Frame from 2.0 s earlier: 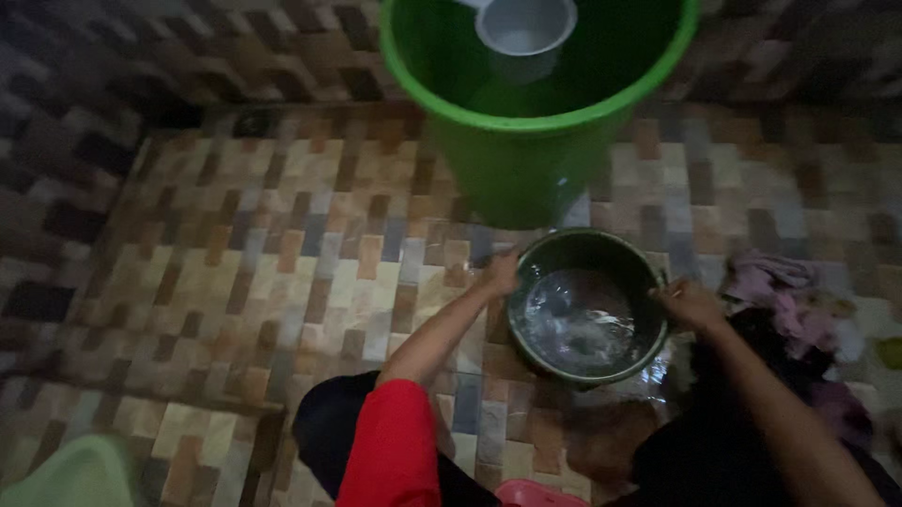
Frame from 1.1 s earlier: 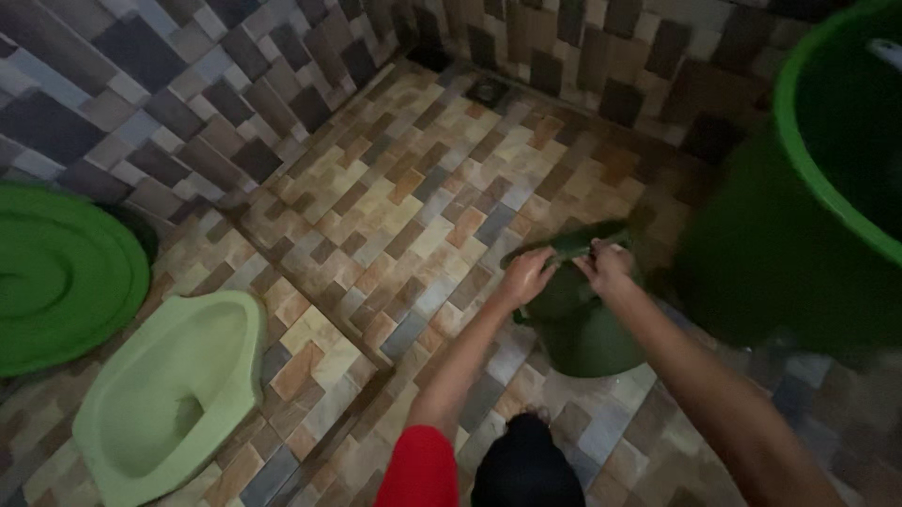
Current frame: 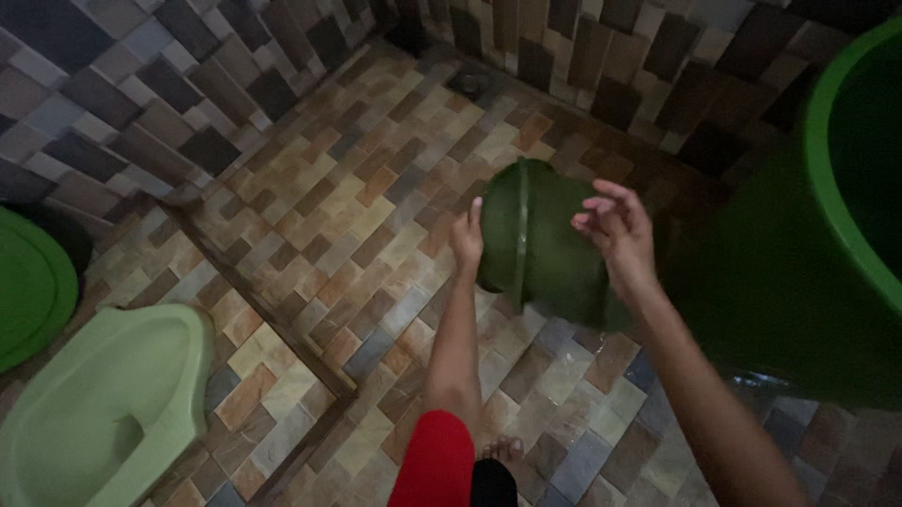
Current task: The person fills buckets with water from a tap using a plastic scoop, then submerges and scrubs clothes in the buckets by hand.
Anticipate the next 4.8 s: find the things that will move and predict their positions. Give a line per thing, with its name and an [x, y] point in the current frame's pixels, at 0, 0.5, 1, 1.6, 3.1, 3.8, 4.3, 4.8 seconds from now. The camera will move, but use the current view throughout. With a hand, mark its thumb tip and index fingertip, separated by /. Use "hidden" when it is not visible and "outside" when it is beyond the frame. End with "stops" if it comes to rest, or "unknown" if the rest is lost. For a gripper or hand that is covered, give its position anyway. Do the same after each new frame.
small dark green bucket: [550, 242] [557, 265] [601, 302] [634, 367] [628, 374] [653, 375] stops
left hand: [482, 201]/[475, 227] [508, 217]/[496, 234] [617, 347]/[619, 331] [647, 429]/[654, 410] [715, 402]/[676, 378] outside outside outside
right hand: [605, 203]/[595, 187] [613, 250]/[604, 239] [674, 320]/[646, 322] [690, 399]/[677, 397] [739, 437]/[733, 430] outside outside outside

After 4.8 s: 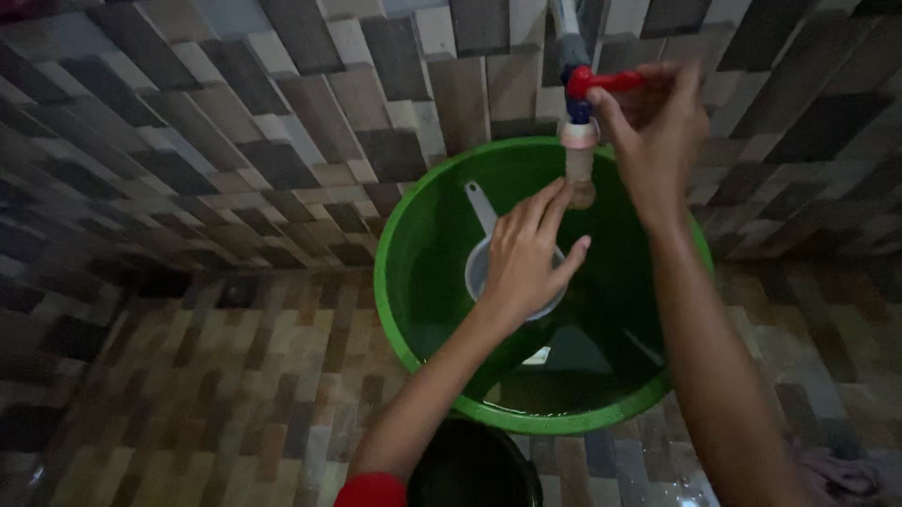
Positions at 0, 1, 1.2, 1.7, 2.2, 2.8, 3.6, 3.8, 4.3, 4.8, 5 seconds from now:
small dark green bucket: [468, 468] [468, 468] [468, 468] [468, 468] [468, 468] [473, 496] [467, 462] [468, 461] [422, 482] [419, 443] [391, 489]
white plastic water scoop: [496, 270] [496, 270] [496, 270] [524, 303] [507, 298] [489, 409] [532, 467] [515, 462] [402, 427] [487, 321] [552, 264]
left hand: [584, 242]/[566, 182] [547, 336]/[534, 308] [519, 327]/[521, 324] [478, 334]/[483, 330] [406, 363]/[408, 337] [463, 450]/[454, 434] outside outside [343, 476]/[347, 486] [332, 447]/[340, 448] [406, 490]/[372, 469]
right hand: [601, 91]/[643, 75] [579, 213]/[599, 203] [571, 273]/[581, 261] [553, 298]/[559, 262] [544, 320]/[567, 331] [553, 439]/[551, 434] outside outside outside/[449, 500] [520, 406]/[534, 380] [570, 316]/[585, 293]

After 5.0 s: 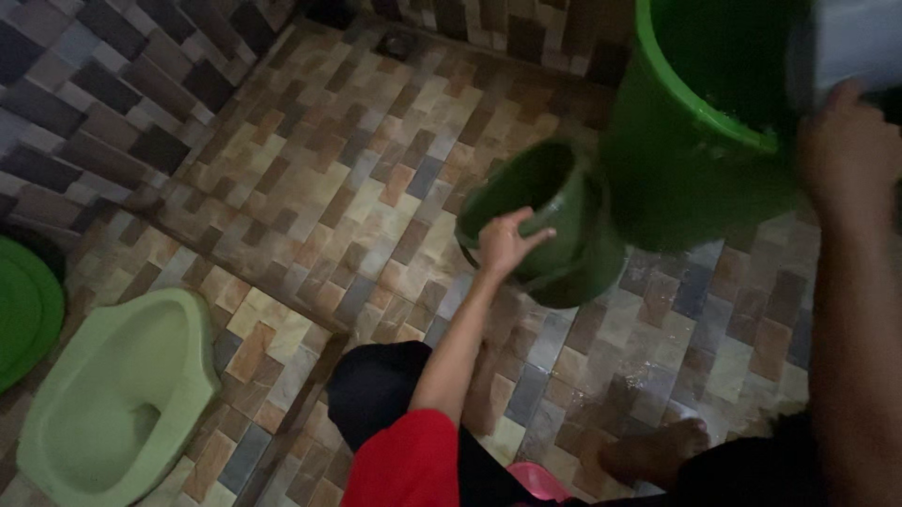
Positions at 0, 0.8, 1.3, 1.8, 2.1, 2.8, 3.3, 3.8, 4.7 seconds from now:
small dark green bucket: [541, 223] [556, 226] [538, 237] [545, 236] [573, 253] [582, 253] [563, 246] stops
white plastic water scoop: [848, 49] [786, 82] [770, 71] [813, 72] [814, 75] [898, 74] [883, 121] stops
left hand: [552, 229]/[522, 207] [552, 282]/[564, 275] [541, 251]/[542, 239] [455, 214]/[464, 222] [487, 216]/[488, 221] [585, 311]/[599, 301] outside outside outside
right hand: [818, 122]/[860, 98] [749, 182]/[787, 172] [733, 172]/[764, 164] [755, 173]/[790, 169] [776, 172]/[805, 167] [833, 158]/[882, 144] outside outside outside

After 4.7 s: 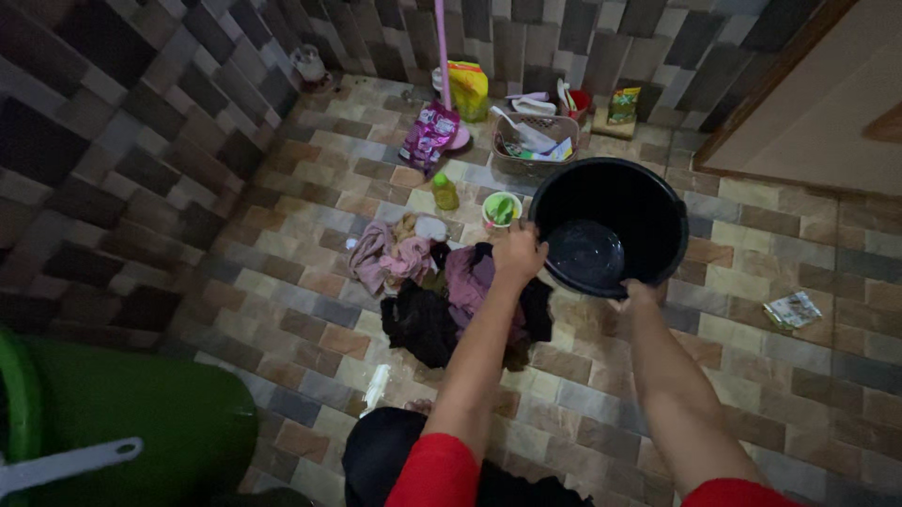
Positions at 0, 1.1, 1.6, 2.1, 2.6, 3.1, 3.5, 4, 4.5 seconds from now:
white plastic water scoop: [42, 470] [42, 470] [42, 470] [42, 470] [42, 470] outside outside outside outside
black plastic bucket: [609, 228] [338, 371] [341, 485] outside outside outside outside outside outside
left hand: [545, 246]/[531, 231] [282, 461]/[248, 455] outside outside outside outside outside outside outside
right hand: [615, 273]/[638, 267] [361, 333]/[388, 310] [270, 454]/[297, 407] outside/[291, 504] [304, 437]/[318, 414] [97, 448]/[116, 406] [35, 483]/[17, 453] outside outside

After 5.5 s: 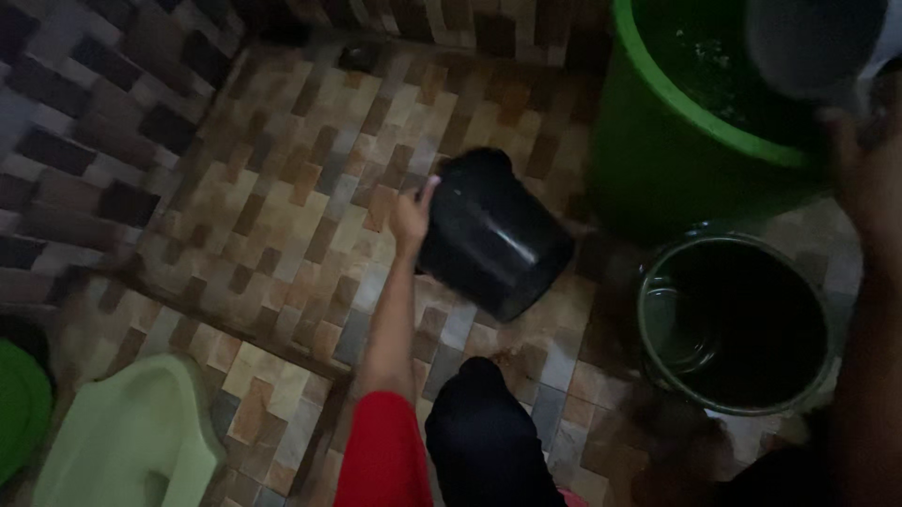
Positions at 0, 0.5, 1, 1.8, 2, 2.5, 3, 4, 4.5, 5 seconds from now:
white plastic water scoop: [820, 42] [801, 36] [785, 70] [817, 52] [842, 52] [795, 35] [854, 60] outside [819, 2] [844, 22]
black plastic bucket: [490, 234] [534, 218] [530, 223] [513, 221] [498, 193] [515, 239] [563, 249] stops
left hand: [439, 182]/[427, 201] [509, 234]/[493, 211] [516, 288]/[538, 281] [482, 220]/[473, 210] [437, 207]/[445, 210] [514, 265]/[507, 238] [545, 322]/[560, 307] [544, 209]/[538, 213] [554, 184]/[551, 186] [549, 207]/[557, 208]
right hand: [843, 121]/[855, 109] [820, 113]/[832, 107] [777, 173]/[813, 153] [815, 151]/[856, 126] [843, 134]/[874, 115] [837, 89]/[837, 94] [836, 183]/[872, 163] [861, 101]/[882, 88] [820, 100]/[833, 90] [805, 160]/[843, 137]

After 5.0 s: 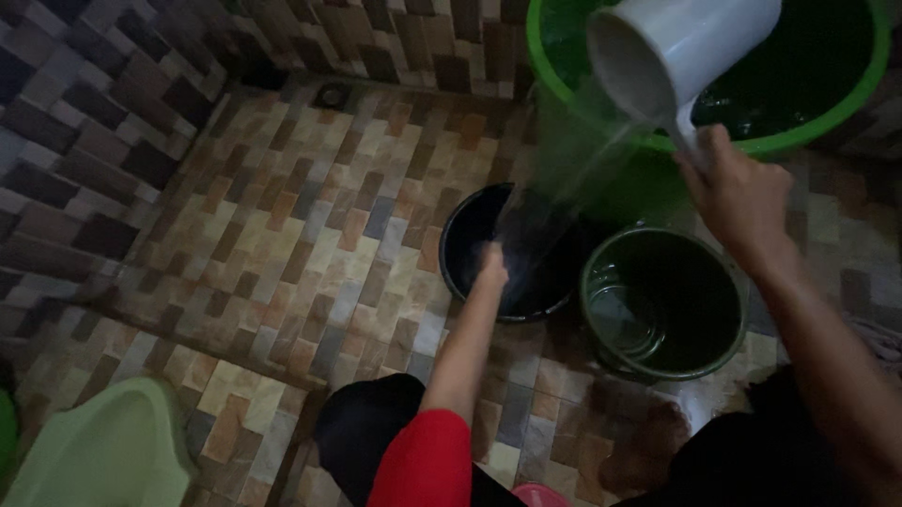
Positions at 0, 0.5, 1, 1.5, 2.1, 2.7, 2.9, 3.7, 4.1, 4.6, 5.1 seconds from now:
white plastic water scoop: [679, 51] [685, 77] [659, 38] [666, 40] [657, 48] [650, 72] [668, 57] [631, 41] [636, 68] [675, 81] [708, 81]
left hand: [503, 226]/[512, 227] [496, 213]/[496, 212] [501, 184]/[499, 187] [484, 220]/[494, 217] [507, 198]/[509, 204] [495, 200]/[500, 200] [485, 206]/[493, 206] [503, 186]/[505, 192] [494, 212]/[506, 209] [476, 208]/[488, 208] [569, 197]/[568, 195]
right hand: [682, 159]/[705, 138] [693, 114]/[704, 101] [677, 121]/[700, 109] [703, 131]/[718, 113] [694, 96]/[695, 102] [671, 158]/[692, 143] [708, 124]/[718, 116] [655, 128]/[679, 110] [653, 161]/[674, 147] [700, 128]/[706, 103] [773, 130]/[786, 127]

